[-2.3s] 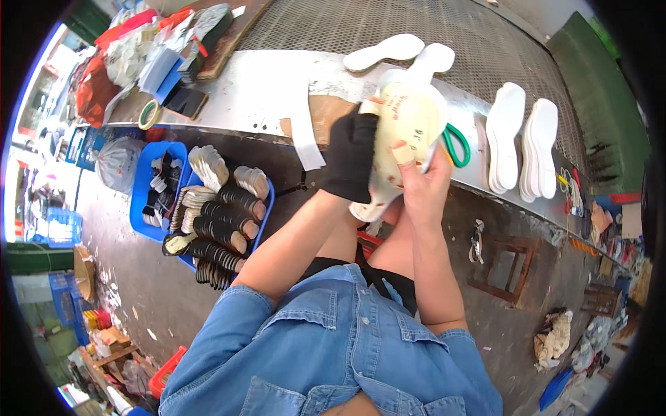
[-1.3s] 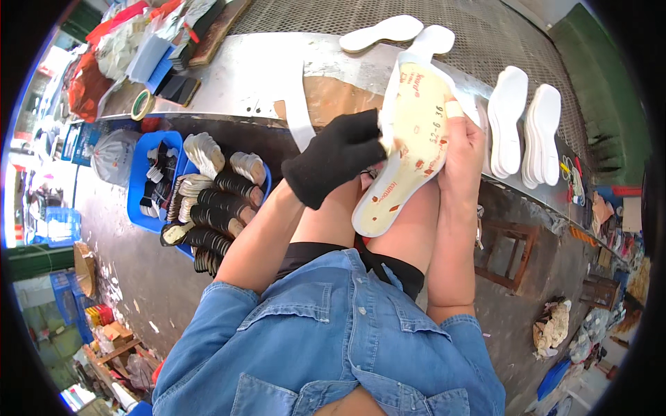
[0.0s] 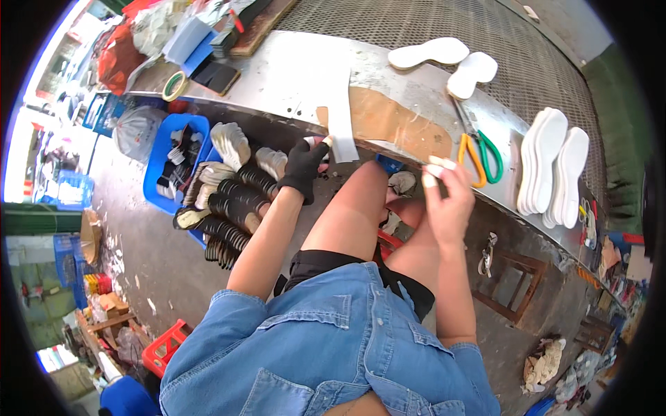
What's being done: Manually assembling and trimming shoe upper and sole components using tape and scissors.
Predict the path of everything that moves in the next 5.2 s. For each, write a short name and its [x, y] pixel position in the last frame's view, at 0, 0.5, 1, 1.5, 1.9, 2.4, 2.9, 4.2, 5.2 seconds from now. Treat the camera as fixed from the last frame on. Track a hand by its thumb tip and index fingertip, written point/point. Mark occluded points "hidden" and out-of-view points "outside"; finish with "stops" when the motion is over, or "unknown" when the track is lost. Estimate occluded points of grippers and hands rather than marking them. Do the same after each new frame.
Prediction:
padded insole board with printed underside: [470, 75] [470, 75] [482, 57] [418, 98] [418, 98] [418, 98] [418, 98] [442, 72] [433, 164]
white cover piece with long strip: [328, 92] [328, 92] [328, 92] [320, 85] [333, 73] [375, 53] [420, 71] [368, 167] [423, 96]
left hand: [321, 139]/[319, 141] [336, 159]/[332, 152] [316, 143]/[311, 143] [330, 145]/[330, 149] [305, 111]/[314, 120] [304, 83]/[306, 83] [326, 127]/[374, 142] [341, 137]/[355, 132] [396, 119]/[395, 102]
right hand: [430, 177]/[432, 170] [406, 86]/[426, 71] [477, 89]/[489, 79] [342, 113]/[350, 104] [355, 70]/[360, 75] [393, 28]/[383, 27] [454, 95]/[433, 89] [425, 100]/[440, 86] [447, 197]/[449, 186]

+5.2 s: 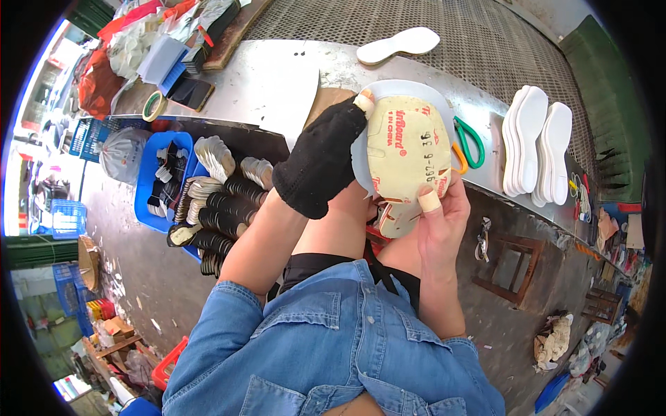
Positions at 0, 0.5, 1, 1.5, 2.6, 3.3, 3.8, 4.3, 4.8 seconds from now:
padded insole board with printed underside: [408, 156] [408, 126] [376, 123] [368, 121] [390, 119] [367, 130] [413, 132] [405, 129] [404, 131]
white cover piece with long strip: [395, 89] [349, 116] [332, 134] [316, 133] [347, 130] [317, 125] [367, 112] [351, 104] [353, 113]
left hand: [366, 116]/[366, 99] [361, 89]/[377, 88] [353, 154]/[356, 134] [355, 150]/[357, 135] [355, 153]/[366, 142] [353, 144]/[360, 124] [394, 175]/[391, 142] [400, 163]/[398, 140] [388, 152]/[389, 117]
right hand: [425, 188]/[428, 177] [427, 189]/[419, 184] [414, 174]/[407, 175] [401, 184]/[398, 186] [435, 182]/[417, 178] [396, 192]/[390, 190] [426, 167]/[428, 131] [429, 168]/[433, 145] [435, 166]/[423, 163]

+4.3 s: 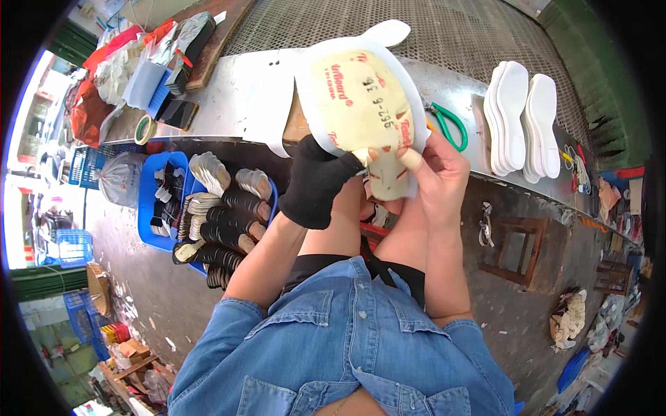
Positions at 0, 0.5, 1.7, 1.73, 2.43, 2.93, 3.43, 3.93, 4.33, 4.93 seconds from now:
padded insole board with printed underside: [369, 120] [369, 122] [380, 125] [378, 125] [387, 141] [381, 125] [372, 135] [373, 146] [371, 144] [335, 128]
white cover piece with long strip: [314, 104] [316, 112] [331, 109] [329, 109] [433, 170] [365, 170] [362, 177] [359, 183] [354, 186] [305, 185]
left hand: [369, 154]/[367, 132] [353, 144]/[354, 110] [367, 159]/[369, 134] [367, 157]/[370, 134] [362, 151]/[373, 116] [354, 150]/[360, 138] [361, 142]/[360, 129] [354, 178]/[358, 140] [348, 152]/[345, 150] [331, 137]/[329, 112]
right hand: [399, 154]/[401, 131] [405, 152]/[395, 151] [404, 135]/[400, 138] [405, 138]/[400, 138] [407, 151]/[393, 148] [383, 131]/[382, 134] [385, 146]/[386, 149] [390, 154]/[391, 159] [387, 153]/[385, 154] [481, 148]/[451, 119]

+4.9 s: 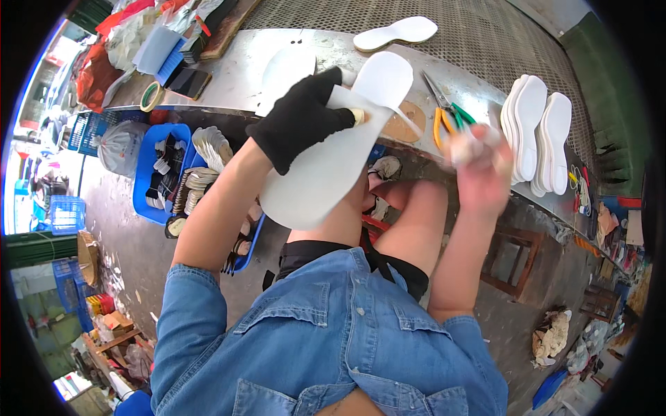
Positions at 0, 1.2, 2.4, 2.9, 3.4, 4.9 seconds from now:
padded insole board with printed underside: [359, 112] [377, 194] [384, 106] [397, 131] stops
white cover piece with long strip: [321, 166] [323, 215] [367, 63] [416, 85] [410, 73] [400, 67]
left hand: [354, 120]/[354, 95] [357, 202]/[394, 145] [370, 95]/[379, 100] [383, 114]/[393, 130] [394, 124]/[402, 130] [389, 116]/[392, 109]
right hand: [503, 153]/[477, 121] [456, 155]/[459, 147] [461, 137]/[467, 126] [445, 137]/[456, 124] [443, 178]/[456, 146] [395, 152]/[406, 153]

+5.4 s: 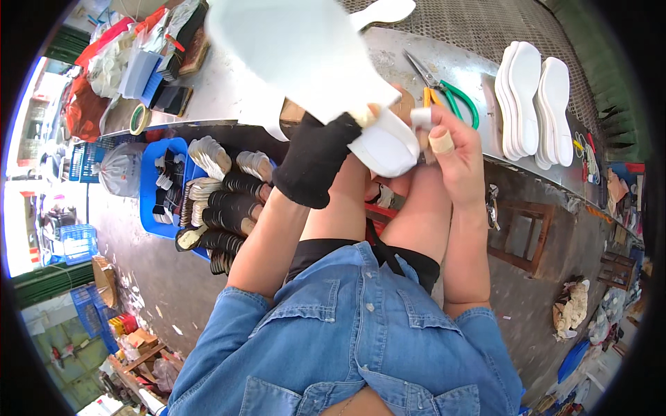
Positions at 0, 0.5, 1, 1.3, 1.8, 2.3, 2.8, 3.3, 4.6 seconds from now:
padded insole board with printed underside: [349, 102] [340, 129] [300, 139] [279, 145] [289, 173] [302, 183] [298, 180] [298, 174] [300, 168]
white cover piece with long strip: [297, 52] [268, 117] [237, 140] [222, 150] [240, 175] [259, 175] [259, 164] [268, 149] [266, 141]
scissors with green and yellow handles: [441, 92] [441, 92] [432, 86] [437, 87] [400, 215] [402, 237] [403, 241] [407, 245] [429, 197]
left hand: [376, 114]/[382, 100] [386, 162]/[377, 108] [358, 175]/[332, 108] [334, 169]/[316, 119] [338, 188]/[330, 156] [344, 209]/[339, 188] [334, 214]/[330, 182] [318, 216]/[323, 170] [318, 221]/[335, 162]
right hand: [425, 126]/[414, 130] [415, 134]/[405, 134] [432, 110]/[444, 95] [452, 108]/[463, 93] [405, 237]/[418, 218] [396, 255]/[408, 239] [399, 263]/[413, 240] [405, 264]/[420, 242] [429, 212]/[443, 201]

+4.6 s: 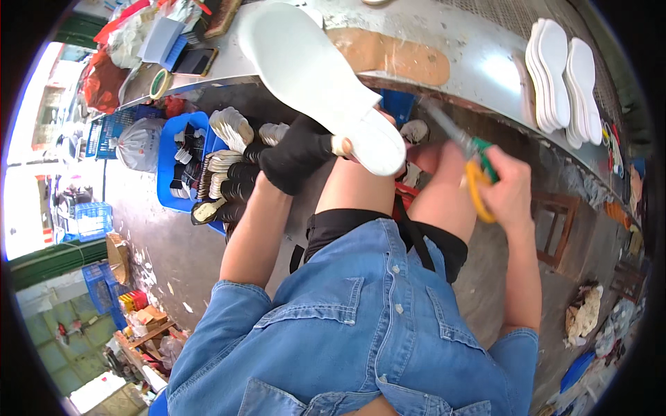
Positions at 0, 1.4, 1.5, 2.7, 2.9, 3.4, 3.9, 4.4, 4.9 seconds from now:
padded insole board with printed underside: [338, 99] [398, 67] [413, 75] [432, 61] [463, 79] [462, 88] [495, 92] [481, 65] [423, 12]
white cover piece with long strip: [304, 68] [361, 38] [375, 44] [389, 42] [432, 60] [436, 61] [473, 42] [458, 25] [423, 23]
scissors with green and yellow handles: [470, 154] [510, 59] stops
left hand: [359, 150]/[375, 102] [387, 79]/[393, 68] [405, 94]/[410, 84] [420, 102]/[419, 70] [436, 115]/[439, 92] [448, 92]/[439, 94] [479, 94]/[476, 89] [468, 105]/[470, 98] [415, 81]/[419, 36]
right hand: [469, 172]/[483, 161] [434, 137]/[425, 131] [432, 117]/[432, 122] [446, 118]/[439, 103] [481, 55]/[458, 46] [487, 62]/[461, 45] [521, 63]/[468, 40] [512, 63]/[475, 44] [435, 34]/[459, 27]

